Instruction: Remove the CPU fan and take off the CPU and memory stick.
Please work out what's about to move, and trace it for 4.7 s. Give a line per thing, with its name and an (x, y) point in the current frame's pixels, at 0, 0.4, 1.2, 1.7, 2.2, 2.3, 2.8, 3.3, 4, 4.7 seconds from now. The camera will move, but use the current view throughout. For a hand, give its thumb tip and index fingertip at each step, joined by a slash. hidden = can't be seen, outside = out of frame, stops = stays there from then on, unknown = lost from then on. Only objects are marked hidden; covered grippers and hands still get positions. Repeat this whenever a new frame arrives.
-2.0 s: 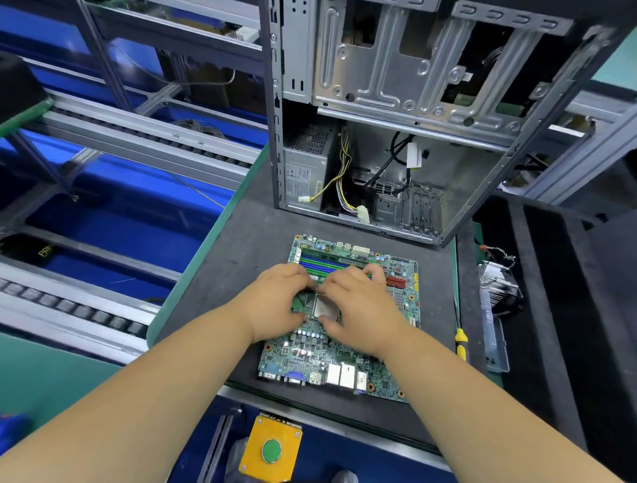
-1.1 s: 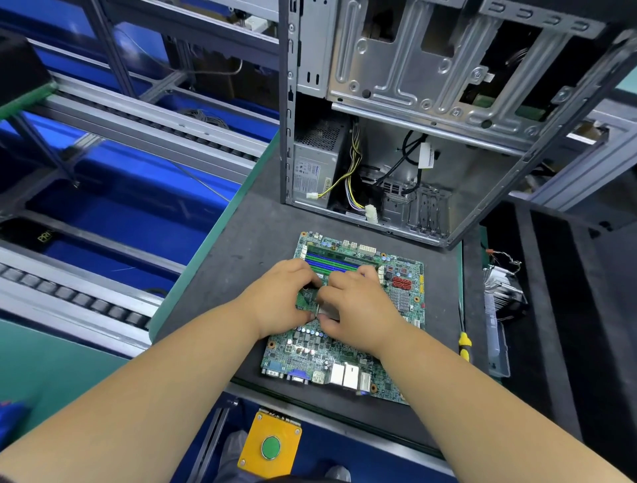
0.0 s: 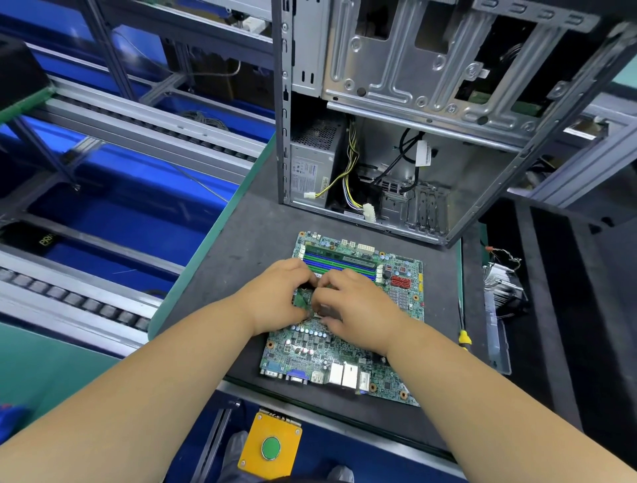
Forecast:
square CPU chip: (326, 306) (326, 305) (438, 269) (472, 280) stops
left hand: (308, 311)/(317, 284) (296, 297)/(314, 280) (432, 269)/(429, 252) (420, 261)/(429, 258) (400, 262)/(410, 259) (389, 261)/(399, 259) (337, 276)/(344, 276) (322, 286)/(329, 286) (302, 235)/(297, 245) (297, 239)/(292, 251)
right hand: (324, 317)/(316, 303) (320, 316)/(311, 307) (437, 283)/(438, 258) (473, 288)/(472, 272) (471, 277)/(473, 262) (466, 269)/(465, 261) (350, 281)/(351, 288) (335, 322)/(349, 307) (385, 259)/(384, 274) (392, 265)/(384, 277)

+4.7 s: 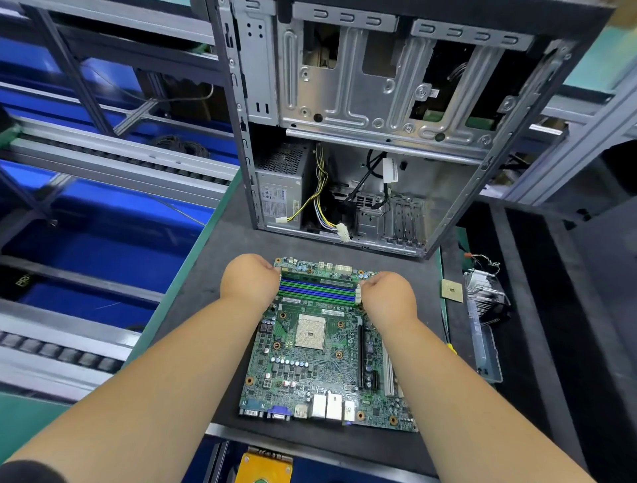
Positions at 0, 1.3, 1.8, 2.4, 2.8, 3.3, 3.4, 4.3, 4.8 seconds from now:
green memory stick: (318, 279) (316, 277) (330, 251) (401, 258) (463, 274) (460, 256) (455, 252) (443, 251) (443, 251)
left hand: (273, 265)/(269, 278) (272, 268)/(274, 277) (286, 274)/(275, 278) (353, 274)/(332, 272) (357, 274)/(354, 280) (378, 271)/(365, 269) (379, 272)/(370, 268) (327, 302)/(317, 291) (271, 321)/(259, 324)
right hand: (372, 282)/(365, 296) (329, 280)/(329, 272) (343, 261)/(343, 262) (406, 269)/(409, 270) (465, 284)/(469, 282) (455, 258)/(469, 256) (450, 252)/(466, 252) (432, 289)/(432, 296) (396, 335)/(409, 321)

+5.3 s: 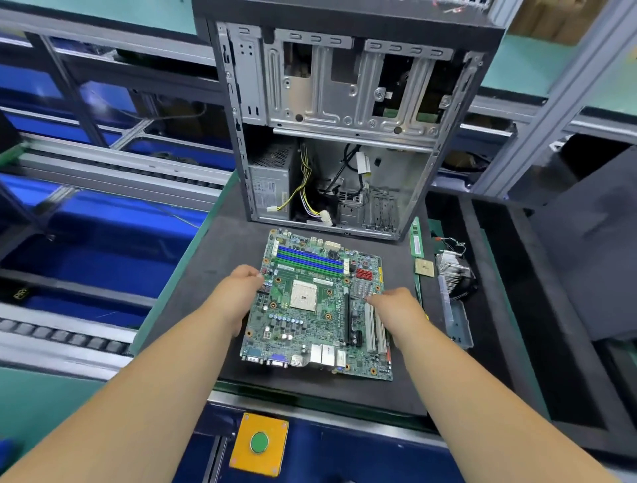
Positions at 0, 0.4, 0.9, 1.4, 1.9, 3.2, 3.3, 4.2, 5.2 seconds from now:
green motherboard: (320, 302) (323, 297) (398, 284) (588, 254) (604, 241) (576, 276) (591, 277) (602, 287) hidden
yellow and black screwdriver: (426, 314) (426, 314) (426, 314) (426, 314) (426, 314) (426, 314) (426, 314) (375, 308) outside
left hand: (256, 276)/(261, 280) (264, 264)/(266, 266) (322, 270)/(328, 271) (477, 249)/(478, 256) (468, 236)/(470, 243) (450, 275)/(445, 268) (437, 290)/(430, 283) (376, 311)/(363, 317) outside
right hand: (366, 295)/(385, 294) (377, 294)/(386, 303) (458, 270)/(457, 267) outside (630, 213)/outside (572, 250)/(595, 239) (561, 244)/(575, 232) (413, 289)/(412, 277) (93, 462)/(84, 450)

